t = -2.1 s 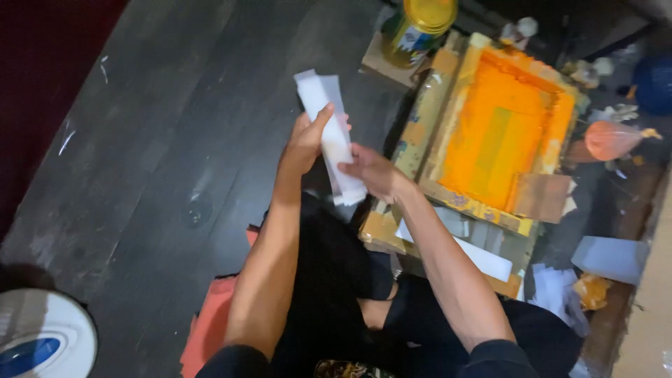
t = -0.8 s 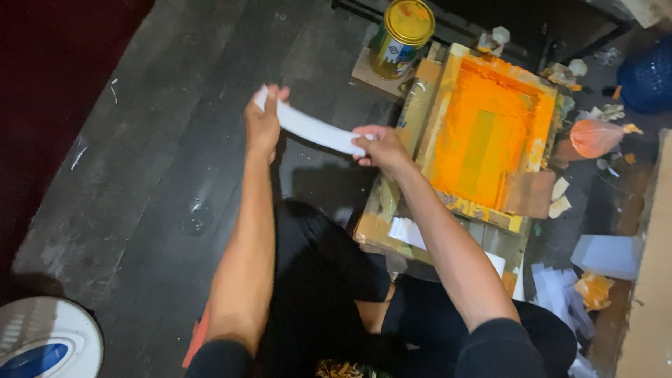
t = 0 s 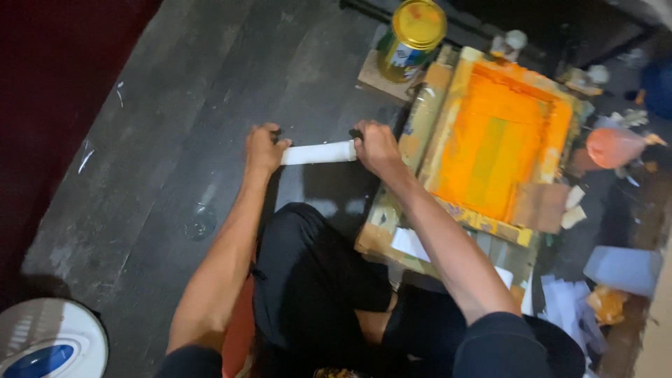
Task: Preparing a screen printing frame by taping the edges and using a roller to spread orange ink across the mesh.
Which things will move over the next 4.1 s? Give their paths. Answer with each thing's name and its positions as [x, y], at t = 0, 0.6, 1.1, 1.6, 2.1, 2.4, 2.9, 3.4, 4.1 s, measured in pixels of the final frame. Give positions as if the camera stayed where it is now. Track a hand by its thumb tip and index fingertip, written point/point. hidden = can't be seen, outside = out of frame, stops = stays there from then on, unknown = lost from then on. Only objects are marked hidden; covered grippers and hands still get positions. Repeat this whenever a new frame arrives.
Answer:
single translucent plastic strip: hidden [469, 277] [468, 271] [551, 307] [537, 276] [525, 254] [492, 262] [541, 305] [498, 205]
wooden screen printing frame with orange ink: [502, 145] [502, 145] [502, 145] [502, 145] [502, 145] [502, 145] [502, 145] [486, 155] [549, 120]
left hand: [288, 140]/[278, 128] [435, 265]/[443, 246] [433, 256]/[435, 242] [502, 293]/[493, 289] [494, 288]/[491, 291] [459, 292]/[461, 297] [483, 223]/[482, 232] [412, 215]/[403, 185] [475, 162]/[461, 136]
right hand: [357, 138]/[355, 130] [491, 279]/[489, 266] [481, 277]/[484, 262] [588, 296]/[578, 283] [541, 266]/[534, 253] [515, 252]/[512, 240] [483, 278]/[483, 265] [550, 300]/[541, 289] [492, 250]/[488, 237]

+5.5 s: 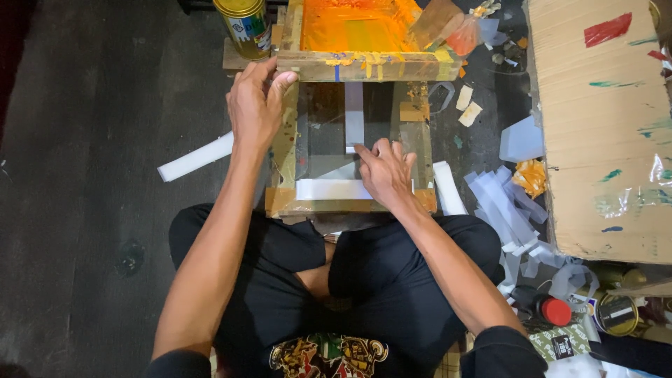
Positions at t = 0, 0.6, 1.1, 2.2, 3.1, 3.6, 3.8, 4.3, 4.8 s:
wooden screen printing frame with orange ink: [362, 21] [354, 68] [350, 77] stops
brown wooden squeegee: [436, 23] [436, 23] [436, 23] [436, 23] [436, 23] [436, 23] [436, 23] [436, 23] [409, 88]
left hand: [291, 73]/[276, 57] [301, 146]/[290, 131] [303, 154]/[289, 136] [353, 155]/[348, 112] [321, 142]/[317, 103] [306, 144]/[310, 105] [315, 151]/[323, 110] [298, 116]/[289, 103] [302, 84]/[298, 69]
right hand: [369, 161]/[356, 148] [379, 165]/[371, 161] [382, 160]/[373, 155] [377, 183]/[342, 169] [357, 197]/[334, 181] [360, 189]/[343, 162] [365, 171]/[356, 145] [422, 126]/[440, 109] [416, 110]/[415, 113]

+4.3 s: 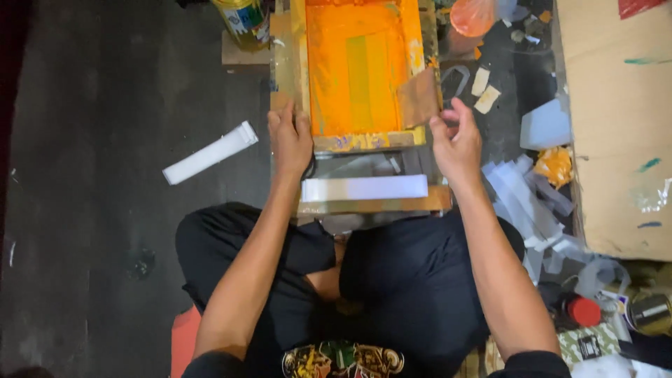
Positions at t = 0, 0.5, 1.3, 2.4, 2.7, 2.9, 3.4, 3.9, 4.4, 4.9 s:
brown wooden squeegee: [419, 99] [418, 83] [353, 12] [364, 54] [359, 14] [357, 47] [367, 104] [361, 17] [364, 91] [360, 88]
left hand: [300, 115]/[291, 101] [303, 81]/[299, 65] [303, 47]/[290, 38] [343, 88]/[339, 84] [333, 41]/[336, 37] [331, 66]/[333, 63] [337, 124]/[340, 106] [336, 60]/[333, 54] [333, 106]/[335, 104] [334, 118]/[329, 110]
right hand: [434, 120]/[453, 100] [427, 103]/[426, 107] [376, 40]/[364, 27] [378, 88]/[393, 78] [373, 45]/[376, 33] [376, 66]/[376, 54] [381, 125]/[381, 98] [375, 56]/[379, 19] [384, 113]/[381, 96] [376, 114]/[379, 73]

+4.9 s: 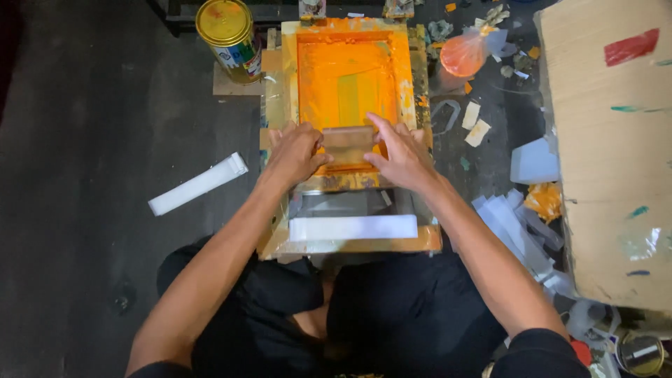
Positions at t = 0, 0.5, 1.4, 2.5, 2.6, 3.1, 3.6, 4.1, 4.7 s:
brown wooden squeegee: [348, 144] [348, 88] [352, 145] [349, 159] [351, 157] [346, 84] [351, 134] [350, 144] [349, 91]
left hand: [324, 159]/[319, 151] [323, 95]/[325, 86] [324, 156]/[324, 152] [323, 169]/[325, 156] [323, 167]/[325, 150] [319, 101]/[321, 75] [325, 139]/[328, 126] [329, 164]/[328, 121] [320, 96]/[327, 85]
right hand: [366, 157]/[369, 118] [367, 96]/[363, 81] [369, 158]/[372, 128] [369, 170]/[373, 146] [367, 168]/[372, 137] [366, 100]/[371, 57] [369, 134]/[364, 129] [372, 154]/[374, 119] [370, 99]/[365, 85]

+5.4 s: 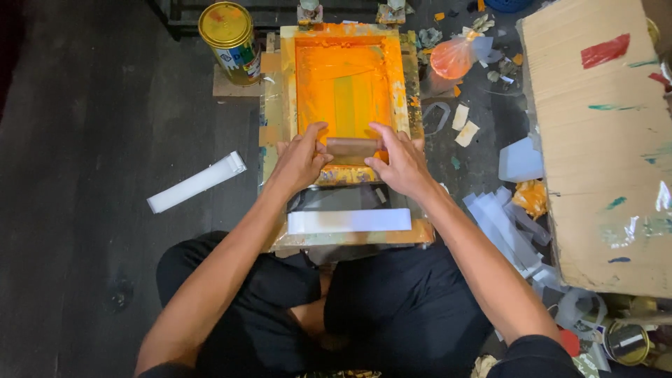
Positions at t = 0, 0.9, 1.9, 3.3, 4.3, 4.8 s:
brown wooden squeegee: [352, 150] [348, 121] [344, 77] [345, 75] [343, 121] [345, 98]
left hand: [327, 157]/[327, 129] [323, 126]/[327, 116] [326, 92]/[323, 69] [329, 85]/[325, 69] [327, 136]/[321, 103] [324, 105]/[325, 89]
right hand: [368, 162]/[370, 129] [369, 126]/[362, 115] [363, 93]/[365, 66] [360, 87]/[361, 68] [362, 133]/[364, 100] [364, 102]/[366, 93]

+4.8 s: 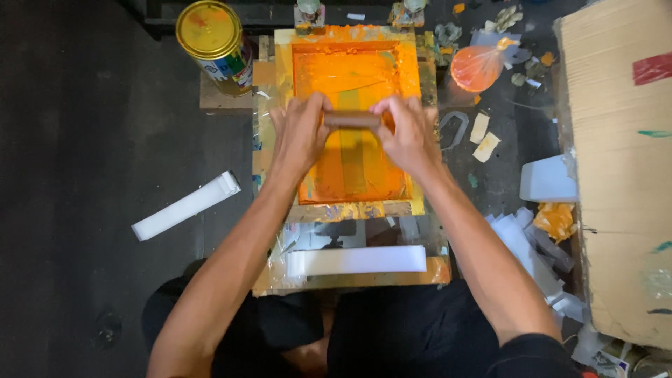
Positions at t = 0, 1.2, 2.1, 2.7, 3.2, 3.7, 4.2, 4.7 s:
brown wooden squeegee: [352, 121] [352, 98] [357, 169] [348, 130] [352, 188] [348, 121] [348, 142] [352, 182]
left hand: [327, 128]/[328, 111] [322, 107]/[328, 95] [329, 183]/[329, 144] [318, 136]/[324, 120] [327, 203]/[328, 184] [325, 141]/[319, 125] [321, 150]/[324, 136] [327, 198]/[328, 182]
right hand: [373, 123]/[377, 115] [369, 107]/[371, 90] [375, 185]/[379, 146] [371, 134]/[368, 126] [371, 197]/[372, 172] [367, 133]/[373, 111] [370, 154]/[366, 138] [372, 191]/[370, 168]

